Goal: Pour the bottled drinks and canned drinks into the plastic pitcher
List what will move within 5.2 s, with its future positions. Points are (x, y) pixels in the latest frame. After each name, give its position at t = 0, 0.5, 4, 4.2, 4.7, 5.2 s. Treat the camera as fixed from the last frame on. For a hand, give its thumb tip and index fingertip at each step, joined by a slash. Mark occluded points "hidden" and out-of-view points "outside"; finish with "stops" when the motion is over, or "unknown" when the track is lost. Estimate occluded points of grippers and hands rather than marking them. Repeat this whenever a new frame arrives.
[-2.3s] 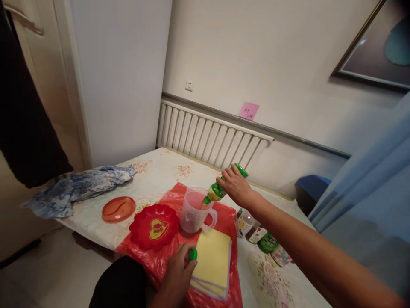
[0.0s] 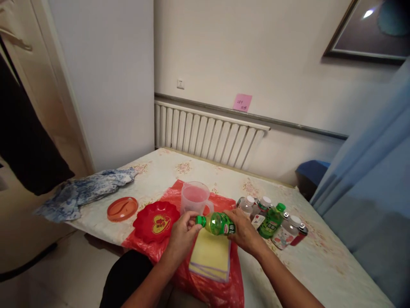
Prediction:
green tea bottle: (219, 224) (218, 236) (168, 187) stops
green bottle cap: (201, 221) (203, 228) (169, 171) stops
clear bottle with pink fruit label: (286, 233) (286, 233) (288, 232) (272, 238) (237, 241) (222, 202)
white bottle cap: (295, 220) (295, 220) (295, 219) (271, 225) (230, 232) (194, 234)
left hand: (199, 224)/(200, 217) (201, 233)/(207, 226) (213, 238)/(212, 235) (230, 242)/(230, 228) (224, 239)/(230, 229) (200, 238)/(200, 234)
right hand: (231, 232)/(222, 216) (230, 252)/(222, 229) (278, 233)/(286, 236) (262, 247)/(268, 236) (235, 254)/(234, 230) (234, 211)/(228, 197)

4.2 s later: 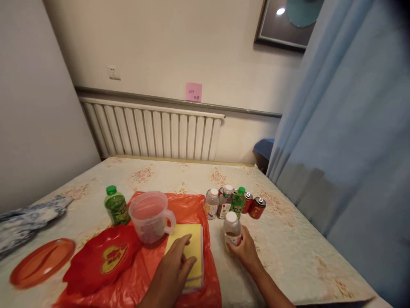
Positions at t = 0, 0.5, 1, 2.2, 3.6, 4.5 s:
clear bottle with pink fruit label: (233, 232) (188, 263) (168, 219) (153, 196) (153, 261) (163, 273)
white bottle cap: (231, 218) (143, 288) outside outside outside outside
left hand: (191, 256)/(192, 237) (181, 259)/(188, 243) (152, 271)/(153, 264) (149, 284)/(152, 274) (150, 256)/(155, 236) (154, 263)/(163, 240)
right hand: (230, 240)/(233, 226) (202, 263)/(197, 238) (194, 217)/(186, 203) (168, 189)/(163, 184) (187, 251)/(177, 237) (193, 259)/(183, 243)

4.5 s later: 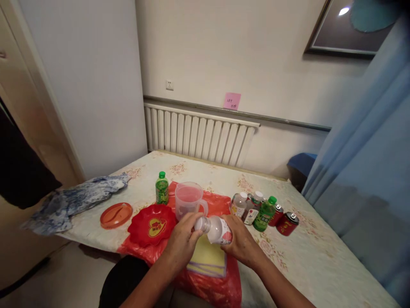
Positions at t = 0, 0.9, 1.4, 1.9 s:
clear bottle with pink fruit label: (217, 230) (215, 239) (213, 243) (210, 244)
left hand: (199, 230)/(206, 216) (205, 234)/(205, 219) (203, 239)/(205, 220) (200, 241)/(204, 216)
right hand: (225, 241)/(219, 225) (221, 256)/(216, 230) (216, 262)/(213, 235) (213, 264)/(209, 233)

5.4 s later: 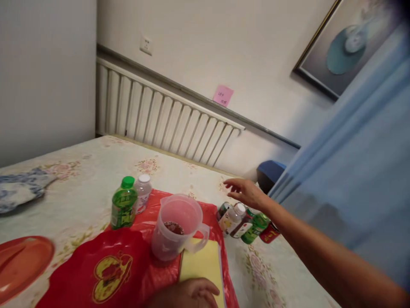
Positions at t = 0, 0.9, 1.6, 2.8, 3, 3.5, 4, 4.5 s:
clear bottle with yellow lemon label: (231, 218) (232, 223) (240, 260) (147, 214) (154, 207) (163, 202) (156, 189) (154, 192)
white bottle cap: (240, 208) (242, 212) (265, 238) outside outside outside outside outside
left hand: (215, 302)/(220, 297) outside/(219, 294) outside/(217, 254) (139, 227)/(153, 204) (150, 213)/(161, 200) (174, 200)/(176, 195) (182, 201)/(184, 194) (178, 202)/(181, 196)
right hand: (229, 194)/(222, 185) (239, 214)/(235, 209) (263, 245)/(254, 235) outside/(244, 304) outside outside outside outside

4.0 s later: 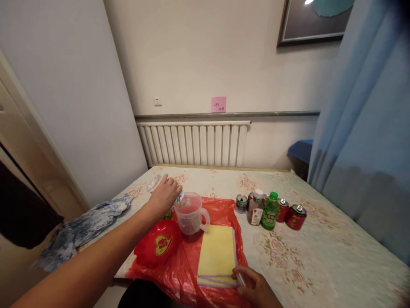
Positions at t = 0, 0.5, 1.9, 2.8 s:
clear bottle with yellow lemon label: (167, 190) (166, 192) (205, 266) (217, 250)
white bottle cap: (240, 279) (239, 279) (222, 233) (222, 227)
left hand: (176, 193)/(178, 189) (174, 194)/(178, 191) (202, 286)/(209, 254) (213, 272)/(211, 235)
right hand: (238, 290)/(232, 276) (237, 291)/(233, 275) (221, 243)/(215, 231) (222, 244)/(220, 218)

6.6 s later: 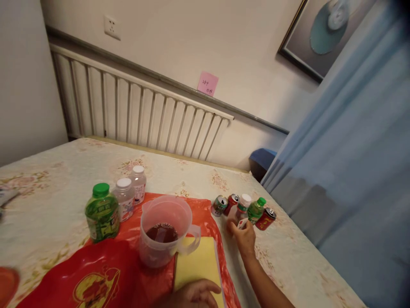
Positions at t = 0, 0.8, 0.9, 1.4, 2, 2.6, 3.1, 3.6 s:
tea bottle with white and green label: (239, 215) (240, 283) (239, 284) (219, 255) (209, 203) (205, 191) (201, 198) (213, 227)
white bottle cap: (245, 199) (243, 303) outside outside outside outside outside (202, 304)
right hand: (232, 221)/(237, 223) outside/(242, 292) outside/(240, 292) (233, 267)/(230, 258) (229, 202)/(219, 193) (215, 185)/(204, 184) (219, 197)/(204, 191) (220, 242)/(216, 224)

